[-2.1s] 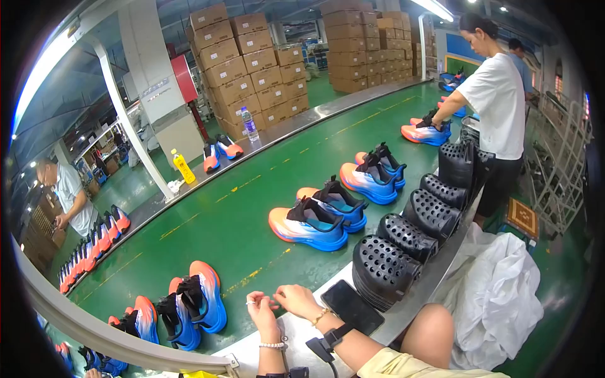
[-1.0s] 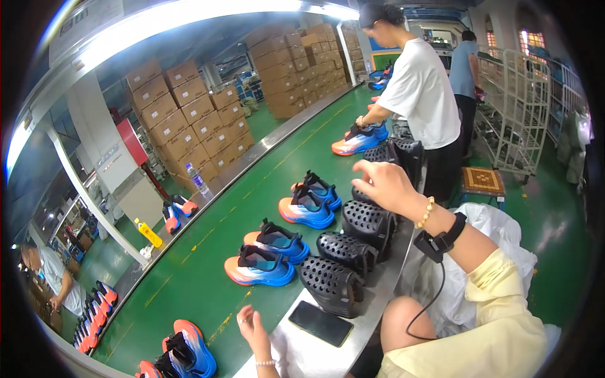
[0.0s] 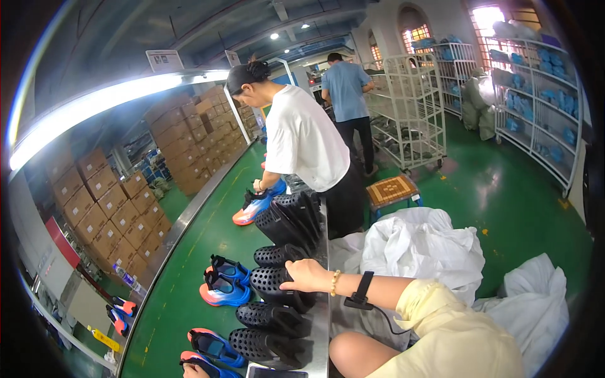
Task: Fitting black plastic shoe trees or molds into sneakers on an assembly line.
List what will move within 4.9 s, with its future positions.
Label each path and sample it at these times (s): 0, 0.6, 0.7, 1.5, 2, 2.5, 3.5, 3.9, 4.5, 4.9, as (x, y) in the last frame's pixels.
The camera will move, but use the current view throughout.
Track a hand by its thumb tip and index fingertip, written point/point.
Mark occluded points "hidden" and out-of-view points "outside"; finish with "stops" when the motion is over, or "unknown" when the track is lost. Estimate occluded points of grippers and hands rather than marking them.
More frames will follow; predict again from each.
black perforated shoe tree: (276, 280) (238, 278) (207, 301) hidden hidden hidden hidden hidden hidden hidden
black perforated shoe tree: (278, 254) (278, 254) (278, 254) (278, 254) (278, 254) (278, 254) (278, 254) (273, 256) (269, 248) (199, 315)
orange and blue sneaker: (210, 367) outside outside outside outside outside outside outside outside outside
left hand: (202, 363)/(199, 364) outside outside outside outside outside outside outside outside outside
right hand: (283, 288)/(296, 271) (252, 290)/(268, 265) (222, 314)/(238, 282) outside/(200, 376) outside/(202, 377) outside (285, 241)/(287, 232) (287, 262)/(284, 242) (283, 260)/(284, 234) (234, 330)/(223, 288)

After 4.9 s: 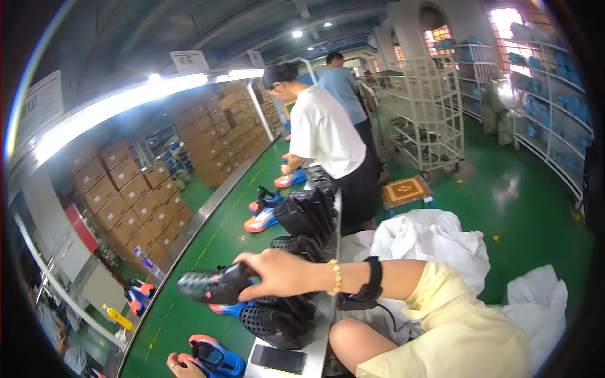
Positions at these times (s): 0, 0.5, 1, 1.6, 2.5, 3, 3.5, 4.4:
black perforated shoe tree: (217, 284) (201, 339) (205, 359) hidden hidden hidden hidden hidden
orange and blue sneaker: (191, 365) (191, 377) outside stops
orange and blue sneaker: (217, 355) (217, 355) (205, 364) (197, 367) (193, 371) (195, 370) (188, 369) (177, 368)
left hand: (184, 352)/(173, 351) (203, 340)/(201, 335) (234, 372)/(220, 367) (230, 372)/(219, 371) (231, 375)/(215, 375) (239, 374)/(217, 377) outside outside
right hand: (245, 298)/(240, 263) (220, 349)/(222, 322) (214, 362)/(215, 349) (209, 362)/(211, 357) (198, 363)/(205, 359) (224, 361)/(229, 364) (225, 371)/(231, 374) (222, 370)/(227, 372)

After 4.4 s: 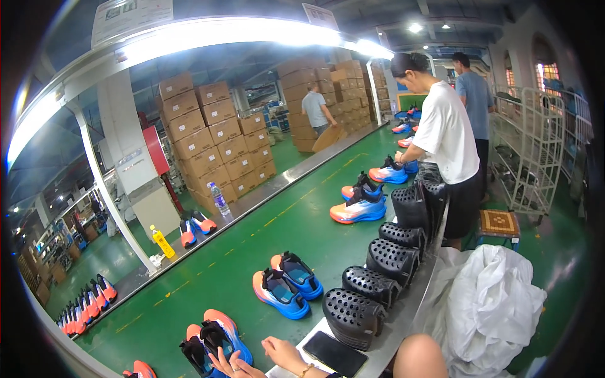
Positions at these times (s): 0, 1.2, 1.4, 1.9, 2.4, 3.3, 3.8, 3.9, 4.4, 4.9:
black perforated shoe tree: (392, 256) (392, 256) (392, 256) (392, 256) (392, 256) (392, 256) (392, 256) (390, 256) (391, 255) (361, 252)
orange and blue sneaker: (281, 293) (281, 293) (281, 293) (281, 293) (281, 293) (281, 293) (281, 293) (261, 319) (267, 331) (258, 337)
left hand: (241, 357)/(238, 352) (268, 351)/(271, 353) (269, 352)/(270, 352) (264, 352)/(267, 354) (266, 352)/(266, 349) (266, 350)/(273, 353) (272, 334)/(266, 329) (272, 323)/(265, 318) (263, 315)/(251, 311) (260, 344)/(245, 334)
right hand: (262, 343)/(264, 345) (263, 348)/(265, 350) (262, 348)/(265, 349) (261, 347)/(264, 350) (261, 349)/(265, 351) (244, 340)/(240, 337) (401, 247)/(407, 233) (399, 260)/(408, 245) (399, 264)/(418, 251) (377, 266)/(400, 247)

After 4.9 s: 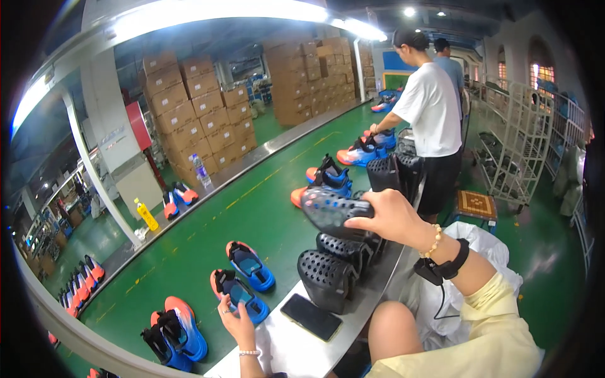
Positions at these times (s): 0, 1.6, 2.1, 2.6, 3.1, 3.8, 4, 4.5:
black perforated shoe tree: (376, 200) (376, 200) (376, 200) (376, 200) (379, 199) (230, 252) (219, 274) (226, 290)
orange and blue sneaker: (239, 296) (225, 301) (224, 302) (220, 304) (216, 306) (174, 314) stops
orange and blue sneaker: (251, 266) (251, 266) (251, 266) (251, 266) (251, 266) (218, 283) (221, 288) (213, 296)
left hand: (241, 305)/(227, 295) (231, 321)/(218, 315) (222, 302)/(207, 296) (217, 308)/(205, 305) (212, 314)/(198, 308) (235, 295)/(228, 289) (246, 299)/(235, 295) (255, 307)/(242, 302)
right hand: (349, 223)/(372, 208) (242, 308)/(245, 292) (390, 199)/(389, 185) (389, 209)/(391, 191) (391, 210)/(393, 191) (255, 264)/(261, 239) (237, 279)/(246, 257) (232, 298)/(236, 287)

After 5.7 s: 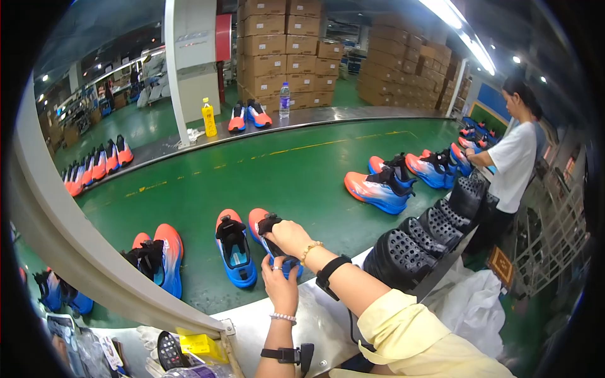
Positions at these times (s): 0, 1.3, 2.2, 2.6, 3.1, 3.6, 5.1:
left hand: (295, 269)/(284, 261) (281, 263)/(287, 273) (294, 266)/(294, 267) (295, 263)/(291, 255) (302, 263)/(299, 257) (296, 256)/(297, 255) (328, 263)/(319, 261)
right hand: (264, 235)/(276, 237) (286, 259)/(285, 259) (295, 268)/(295, 259) (285, 262)/(296, 246) (289, 261)/(292, 252) (324, 242)/(313, 247) (330, 235)/(314, 240)

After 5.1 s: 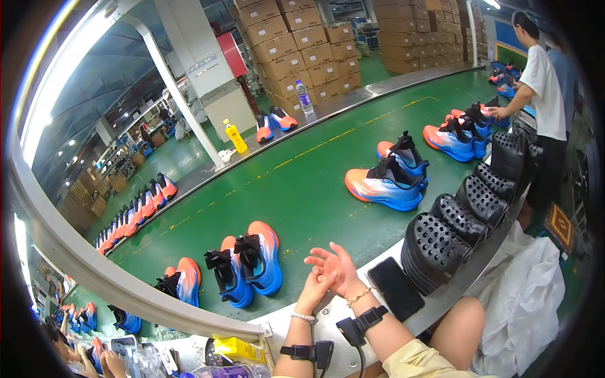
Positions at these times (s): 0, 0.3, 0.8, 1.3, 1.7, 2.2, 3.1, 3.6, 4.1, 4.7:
left hand: (335, 272)/(330, 270) (327, 276)/(324, 277) (305, 283)/(306, 271) (315, 273)/(317, 262) (300, 280)/(303, 271) (291, 278)/(301, 276) (295, 280)/(299, 280) (286, 278)/(298, 273) (288, 280)/(299, 284) (294, 285)/(302, 278)
right hand: (332, 244)/(314, 252) (325, 249)/(306, 257) (303, 256)/(285, 262) (292, 260)/(276, 267) (293, 258)/(276, 267) (294, 260)/(278, 265) (287, 264)/(272, 278) (285, 268)/(293, 294) (282, 273)/(291, 297) (291, 265)/(285, 284)

